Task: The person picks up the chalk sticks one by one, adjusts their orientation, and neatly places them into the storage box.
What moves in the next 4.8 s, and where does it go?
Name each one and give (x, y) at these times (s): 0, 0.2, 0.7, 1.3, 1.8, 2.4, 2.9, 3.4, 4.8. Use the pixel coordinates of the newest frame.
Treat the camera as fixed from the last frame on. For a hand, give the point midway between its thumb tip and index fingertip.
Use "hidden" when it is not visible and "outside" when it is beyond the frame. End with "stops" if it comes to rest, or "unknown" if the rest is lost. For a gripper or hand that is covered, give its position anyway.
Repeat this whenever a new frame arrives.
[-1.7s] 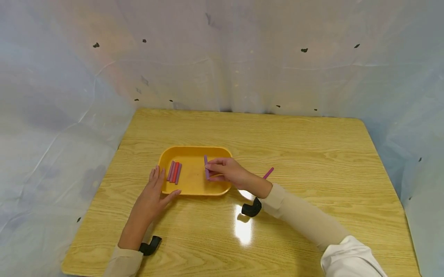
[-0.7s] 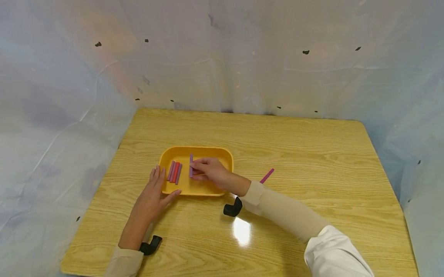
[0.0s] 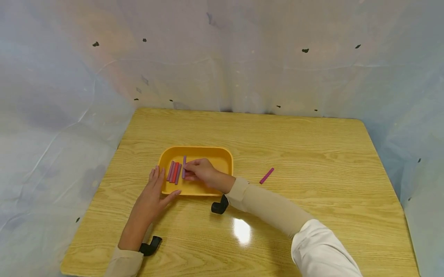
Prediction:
light purple chalk stick: (184, 167) (184, 168) (182, 171) (184, 174) (183, 174) stops
right hand: (180, 167) (180, 167) (179, 171) (180, 173) (179, 173) (179, 174) (179, 175) (179, 174) (200, 165)

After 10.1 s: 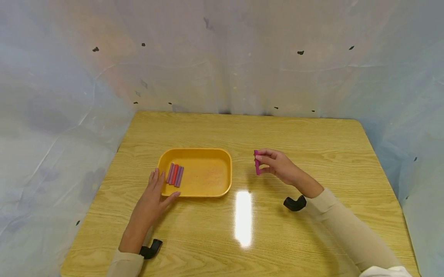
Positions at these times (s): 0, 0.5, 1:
magenta chalk stick: (257, 162) (252, 162) (246, 158)
right hand: (253, 157) (249, 156) (243, 154)

